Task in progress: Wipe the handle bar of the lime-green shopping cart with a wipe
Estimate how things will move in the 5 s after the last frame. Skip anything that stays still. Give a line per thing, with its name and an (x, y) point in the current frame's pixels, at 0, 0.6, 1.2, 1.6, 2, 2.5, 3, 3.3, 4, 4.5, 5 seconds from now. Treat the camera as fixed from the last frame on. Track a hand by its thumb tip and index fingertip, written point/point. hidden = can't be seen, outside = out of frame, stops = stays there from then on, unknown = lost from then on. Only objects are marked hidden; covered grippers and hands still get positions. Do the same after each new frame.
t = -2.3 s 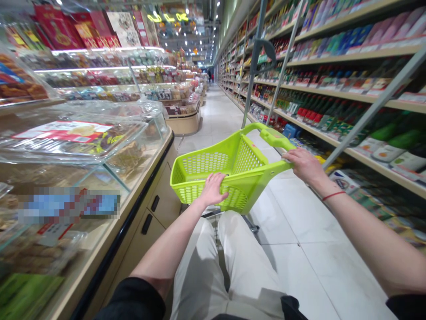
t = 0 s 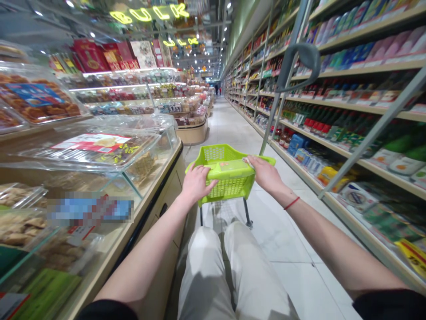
white wet wipe: (250, 160) (230, 164) (222, 164) (217, 170) (209, 167) (210, 169) (216, 169) (212, 169) (219, 170) (234, 169) (229, 164)
left hand: (216, 180)/(211, 171) (217, 181)/(208, 174) (216, 184)/(206, 179) (208, 184)/(206, 180) (207, 182)/(206, 180) (205, 181)/(205, 181) (205, 181)/(204, 181) (209, 182)/(205, 181) (213, 184)/(205, 181) stops

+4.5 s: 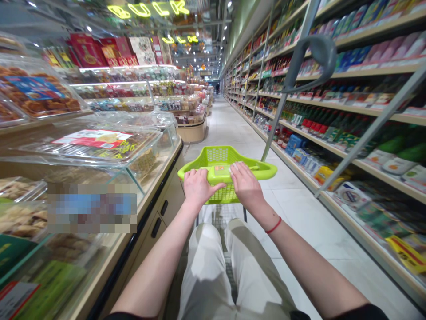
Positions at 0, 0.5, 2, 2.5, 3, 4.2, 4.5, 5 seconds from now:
white wet wipe: (236, 166) (231, 161) (238, 168) (225, 171) (245, 173) (251, 169) (260, 168) (250, 168)
left hand: (221, 182)/(207, 177) (218, 182)/(208, 178) (190, 182)/(197, 176) stops
right hand: (232, 174)/(229, 167) (227, 164)/(226, 166) (237, 183)/(225, 172) (217, 184)/(205, 175) (236, 182)/(225, 171) (247, 179)/(240, 167) (263, 173)/(254, 166) (249, 176)/(241, 167)

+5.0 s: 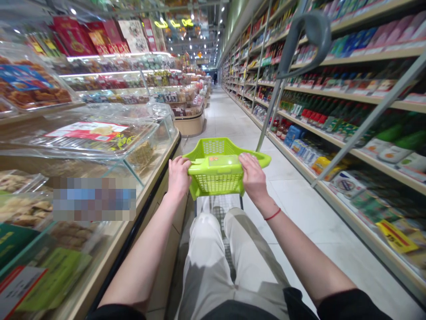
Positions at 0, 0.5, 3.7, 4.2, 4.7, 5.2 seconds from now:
white wet wipe: (248, 158) (262, 153) hidden hidden hidden hidden
right hand: (247, 166)/(239, 157) (267, 154)/(258, 151) (245, 165)/(235, 158) (246, 167)/(237, 160) (243, 166)/(235, 160) (236, 172)/(223, 163)

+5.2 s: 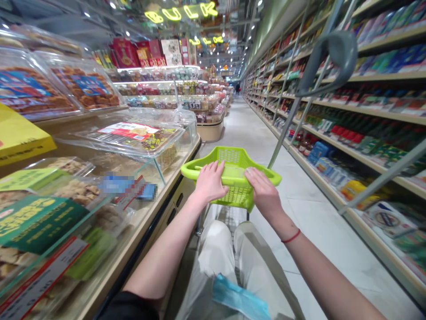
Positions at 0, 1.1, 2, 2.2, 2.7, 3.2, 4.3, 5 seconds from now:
white wet wipe: hidden (274, 174) (256, 172) (245, 167) (245, 174) (231, 169) (239, 175) (242, 175)
left hand: (225, 186)/(224, 162) (234, 187)/(222, 171) (237, 185)/(225, 174) (238, 185)/(226, 175) (235, 184)/(225, 174) (231, 185)/(225, 179) (228, 185)/(222, 180) (227, 185)/(222, 179)
right hand: (258, 183)/(245, 172) (278, 184)/(268, 171) (254, 183)/(243, 173) (246, 171)/(239, 166) (240, 186)/(231, 175) (232, 170)/(225, 166) (234, 187)/(224, 180) (237, 190)/(225, 181)

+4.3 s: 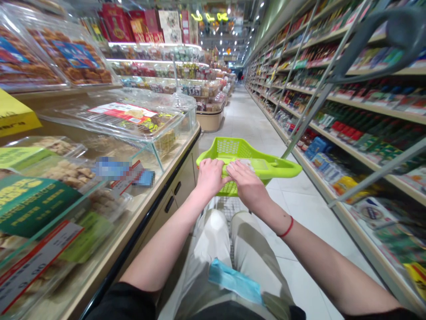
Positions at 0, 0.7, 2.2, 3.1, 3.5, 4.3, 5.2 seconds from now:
white wet wipe: (242, 164) (244, 165) (256, 154) (260, 157) (244, 160) (265, 167) (296, 167)
right hand: (235, 177)/(225, 169) (238, 180)/(227, 171) (254, 153)/(254, 159) (253, 158)/(249, 159) (241, 170)/(237, 161) (267, 173)/(262, 163) (299, 166)/(291, 160)

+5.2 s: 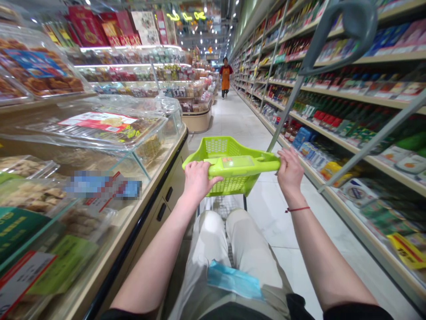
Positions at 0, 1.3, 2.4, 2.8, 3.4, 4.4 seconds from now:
white wet wipe: (280, 160) (242, 162) (249, 159) (229, 161) (243, 159) (215, 159)
right hand: (282, 159)/(275, 154) (224, 172)/(216, 168) (253, 175)/(237, 173) (228, 177)/(213, 175) (246, 175)/(229, 172) (218, 159)/(212, 159)

